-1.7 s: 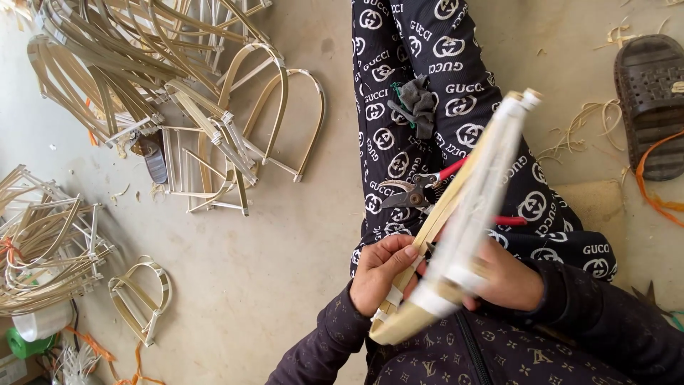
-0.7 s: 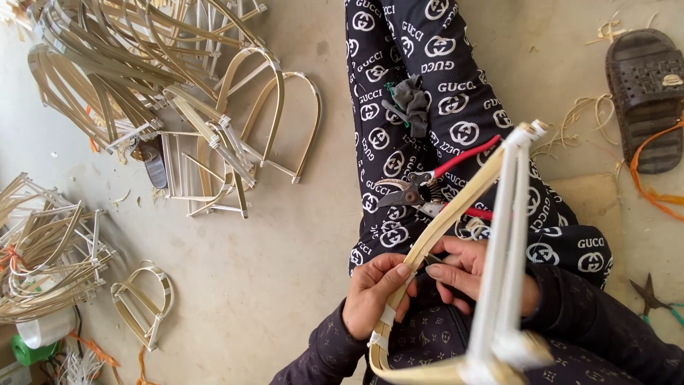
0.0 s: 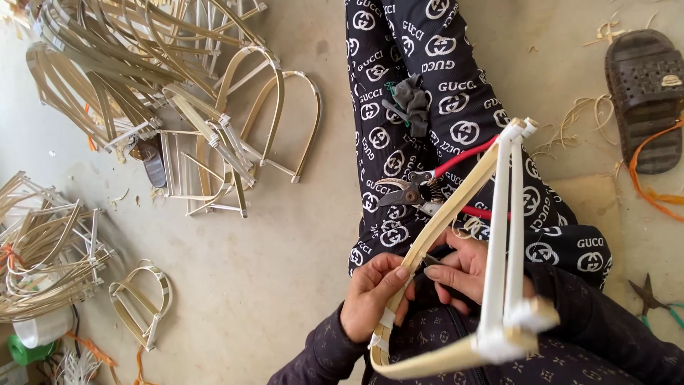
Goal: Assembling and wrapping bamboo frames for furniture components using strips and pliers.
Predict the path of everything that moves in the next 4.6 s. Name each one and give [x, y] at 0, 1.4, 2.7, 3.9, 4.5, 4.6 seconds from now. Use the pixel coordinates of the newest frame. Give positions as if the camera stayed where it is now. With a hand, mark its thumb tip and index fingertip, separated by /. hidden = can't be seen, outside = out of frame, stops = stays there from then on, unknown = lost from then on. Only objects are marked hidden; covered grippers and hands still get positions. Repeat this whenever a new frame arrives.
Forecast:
U-shaped bamboo frame with white crossbars: [465, 262] [459, 247] [474, 292] [467, 308] [448, 302] [443, 307]
dark-bladed knife with wooden handle: [438, 265] hidden [450, 264] hidden [443, 269] [454, 260]
left hand: [403, 270]/[411, 272] [405, 263]/[416, 258] [398, 296]/[415, 289] [402, 301]/[416, 304] [399, 299]/[414, 302] [395, 310]/[410, 315]
right hand: [430, 271]/[416, 249] [487, 222]/[479, 186] [445, 270]/[430, 251] [469, 253]/[463, 235] [443, 279]/[444, 278] [466, 258]/[449, 242]

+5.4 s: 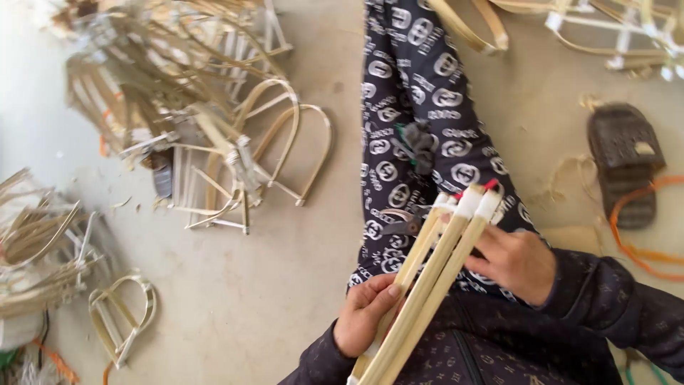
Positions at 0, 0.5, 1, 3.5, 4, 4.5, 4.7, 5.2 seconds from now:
U-shaped bamboo frame with white crossbars: [427, 278] [383, 194] [416, 139] hidden hidden hidden hidden hidden
U-shaped bamboo frame with white crossbars: [265, 130] [265, 130] [265, 130] [265, 130] [265, 130] [350, 162] [363, 152] [347, 165]
dark-bladed knife with wooden handle: [526, 231] [566, 201] [577, 205] stops
left hand: [394, 291]/[410, 287] [375, 217]/[387, 206] [370, 198]/[361, 171] [496, 286]/[516, 273] [321, 178]/[299, 163] [364, 237]/[374, 209] [340, 237]/[337, 215] [291, 207]/[251, 192]
right hand: [477, 262]/[467, 249] [528, 172]/[551, 126] [524, 168]/[483, 159] [465, 197]/[452, 190] [471, 197]/[460, 191] [434, 115]/[417, 101] [436, 127]/[423, 105] [460, 199]/[461, 156]

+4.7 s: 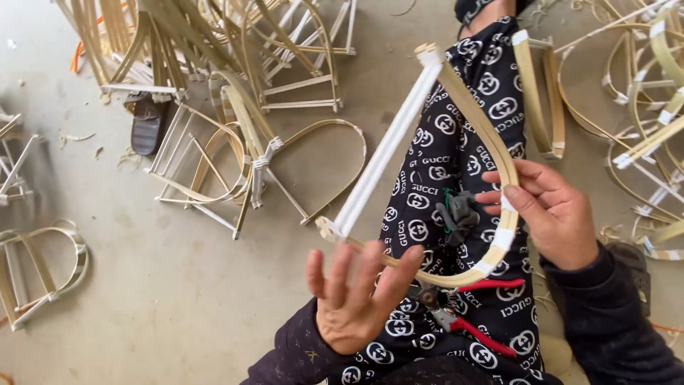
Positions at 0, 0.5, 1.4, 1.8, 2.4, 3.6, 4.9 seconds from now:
U-shaped bamboo frame with white crossbars: [427, 182] [417, 193] [447, 259] [437, 271] [369, 295] [442, 350] [453, 337]
red-handled pruning shears: [444, 303] [444, 303] [444, 303] [444, 303] [444, 303] [485, 304] [501, 263]
left hand: [394, 269]/[414, 251] [341, 213]/[301, 178] [367, 197]/[383, 160] [393, 195]/[407, 172] [400, 233]/[403, 201] [436, 294]/[452, 280] [472, 282]/[481, 255]
right hand: [510, 190]/[502, 162] [512, 270]/[530, 230] [479, 372]/[481, 350] outside/[462, 369] [460, 340]/[452, 279] [487, 330]/[479, 264] [467, 294]/[464, 263]

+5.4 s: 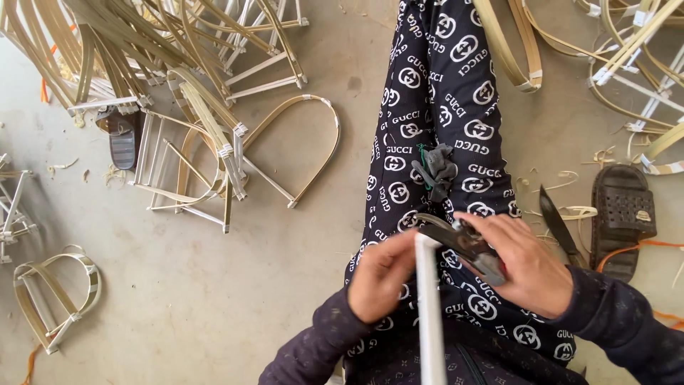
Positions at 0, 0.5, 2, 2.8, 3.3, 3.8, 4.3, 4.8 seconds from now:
U-shaped bamboo frame with white crossbars: [425, 310] [383, 235] [379, 291] [353, 187] [430, 215] [470, 184] [461, 190] [443, 199]
red-handled pruning shears: [470, 248] [454, 269] stops
crumpled gray sanding cloth: [435, 171] [435, 171] [504, 237] [485, 211] [462, 211] [443, 211] [429, 216] [472, 193]
left hand: [406, 251]/[422, 231] [312, 179]/[316, 156] [338, 215]/[348, 183] [272, 236]/[243, 194] [395, 288]/[393, 236] [433, 253]/[442, 224] [430, 263]/[441, 233] [431, 274]/[443, 258]
right hand: [473, 267]/[467, 206] [445, 188]/[431, 154] [506, 253]/[511, 242] [490, 207]/[474, 179] [424, 207]/[429, 194] [434, 201]/[437, 190] [429, 206]/[439, 193] [454, 189]/[453, 181]

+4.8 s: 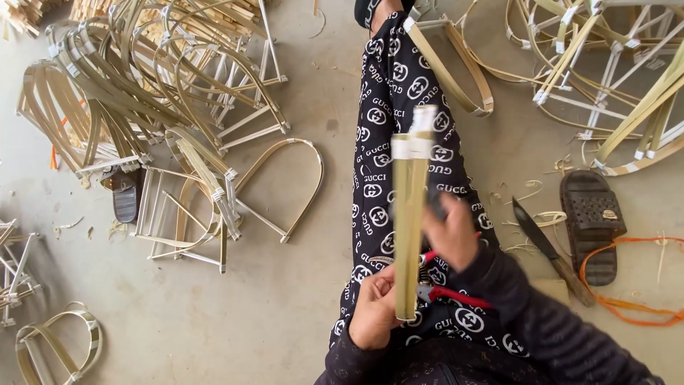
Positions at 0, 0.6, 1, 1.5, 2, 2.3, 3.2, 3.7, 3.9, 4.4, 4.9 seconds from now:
U-shaped bamboo frame with white crossbars: [411, 214] [489, 258] [334, 156] [427, 204] [481, 237] [447, 221] [448, 195] [471, 84] hidden hidden hidden
U-shaped bamboo frame with white crossbars: [279, 187] [279, 187] [279, 187] [279, 187] [279, 187] [279, 187] [279, 187] [279, 187] [279, 187] [316, 194] [403, 190]
crumpled gray sanding cloth: [436, 205] [414, 193] [442, 221] [395, 220] [397, 237] [412, 229] [415, 214] [517, 161] [503, 163] [464, 170] [428, 203]
left hand: [411, 285]/[421, 269] [381, 220]/[414, 214] [282, 278]/[324, 261] [365, 315]/[386, 287] [366, 331]/[385, 291] [340, 299]/[364, 280] [377, 291]/[391, 281] [330, 211]/[323, 199] [311, 207]/[292, 196] [309, 238]/[315, 223] [372, 301]/[378, 285]
right hand: [421, 205]/[419, 198] [431, 166]/[425, 157] [443, 205]/[425, 197] [385, 223]/[393, 214] [388, 231]/[382, 231] [405, 246]/[406, 239] [405, 211]/[410, 205] [469, 174]/[464, 168] [492, 157]/[485, 153] [456, 164]/[448, 144] [418, 207]/[411, 189]

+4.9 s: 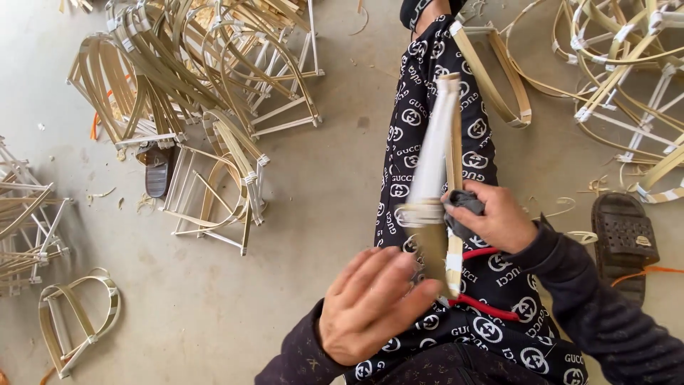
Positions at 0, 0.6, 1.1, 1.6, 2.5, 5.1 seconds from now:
U-shaped bamboo frame with white crossbars: [440, 192] [409, 200] [397, 195] [386, 191] [512, 181] hidden
crumpled gray sanding cloth: [463, 211] [446, 223] [516, 142] [478, 189] [437, 224] [473, 202]
left hand: [407, 289]/[418, 269] [434, 251]/[440, 228] unknown
right hand: [452, 214]/[446, 195] [433, 217]/[430, 205] [493, 139]/[486, 134] [469, 187]/[454, 178] [427, 225]/[414, 215] [447, 197]/[444, 187]

